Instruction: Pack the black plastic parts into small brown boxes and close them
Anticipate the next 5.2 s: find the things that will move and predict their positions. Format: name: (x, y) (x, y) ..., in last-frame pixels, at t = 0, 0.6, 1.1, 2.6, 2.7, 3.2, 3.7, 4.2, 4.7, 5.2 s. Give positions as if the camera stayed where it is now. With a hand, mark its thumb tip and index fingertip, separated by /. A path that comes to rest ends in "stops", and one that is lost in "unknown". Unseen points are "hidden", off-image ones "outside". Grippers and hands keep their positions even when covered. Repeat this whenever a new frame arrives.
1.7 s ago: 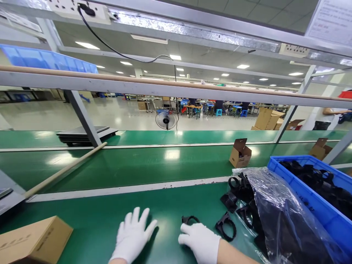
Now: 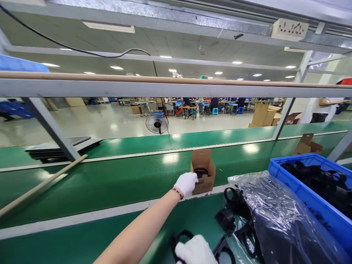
small brown cardboard box: (203, 174) outside outside outside outside (155, 261) (158, 255) (120, 257) outside outside
left hand: (198, 183)/(195, 182) outside/(130, 241) outside/(131, 243) outside/(145, 245) outside/(142, 244) outside/(137, 246) outside/(133, 248) (142, 263)/outside (108, 254)/(113, 238) (149, 258)/(149, 240)

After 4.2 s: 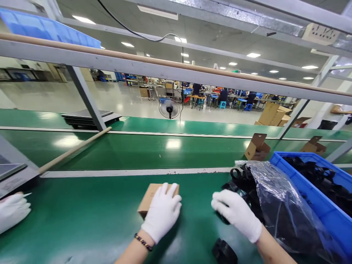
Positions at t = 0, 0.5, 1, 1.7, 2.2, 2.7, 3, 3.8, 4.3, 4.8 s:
small brown cardboard box: (154, 199) (57, 197) stops
small brown cardboard box: (257, 148) (257, 148) (257, 148) (257, 148) (238, 139) (206, 167) (169, 204) (164, 223) (170, 223) (168, 221)
black plastic ring bracket: (224, 252) (191, 222) (192, 230) (186, 202) (182, 202) (177, 203) (173, 203) hidden hidden hidden
left hand: (176, 200)/(177, 203) (151, 193)/(151, 186) (174, 204)/(172, 194) (183, 171)/(183, 165) (224, 158)/(221, 154) (180, 192)/(179, 194) (168, 211)/(154, 194) (168, 220)/(169, 201) (174, 243)/(178, 213) (170, 230)/(171, 208)
right hand: (210, 207)/(214, 207) (204, 226)/(191, 216) (189, 241)/(191, 237) (178, 214)/(180, 206) unknown

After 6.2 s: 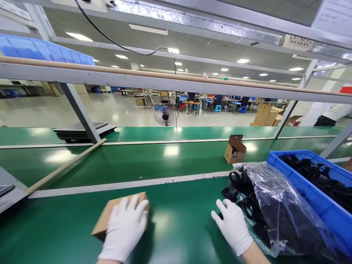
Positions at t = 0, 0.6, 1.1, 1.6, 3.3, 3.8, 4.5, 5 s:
small brown cardboard box: (117, 214) (79, 202) (79, 202) (79, 202) (79, 202) (79, 202) (79, 202) hidden
small brown cardboard box: (235, 150) (235, 150) (223, 146) (208, 159) (159, 229) (157, 230) (155, 229) (156, 227)
black plastic ring bracket: hidden (205, 221) (211, 211) (218, 200) hidden hidden hidden hidden
left hand: (141, 213)/(145, 205) (164, 200)/(163, 191) (216, 163)/(214, 157) (188, 183)/(187, 187) (178, 246)/(176, 216) (172, 235)/(167, 212) (173, 234)/(166, 211) (187, 234)/(194, 215)
right hand: (216, 213)/(216, 202) (207, 231)/(206, 231) unknown

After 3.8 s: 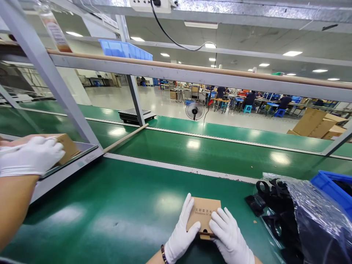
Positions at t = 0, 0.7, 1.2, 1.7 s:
small brown cardboard box: (205, 216) (202, 214) (211, 214) (140, 185)
left hand: (195, 222)/(192, 200) (196, 221)/(191, 198) (209, 227)/(219, 213) (154, 190)/(160, 180)
right hand: (218, 230)/(212, 223) (207, 233)/(202, 231) (215, 220)/(216, 204) (254, 192)/(256, 193)

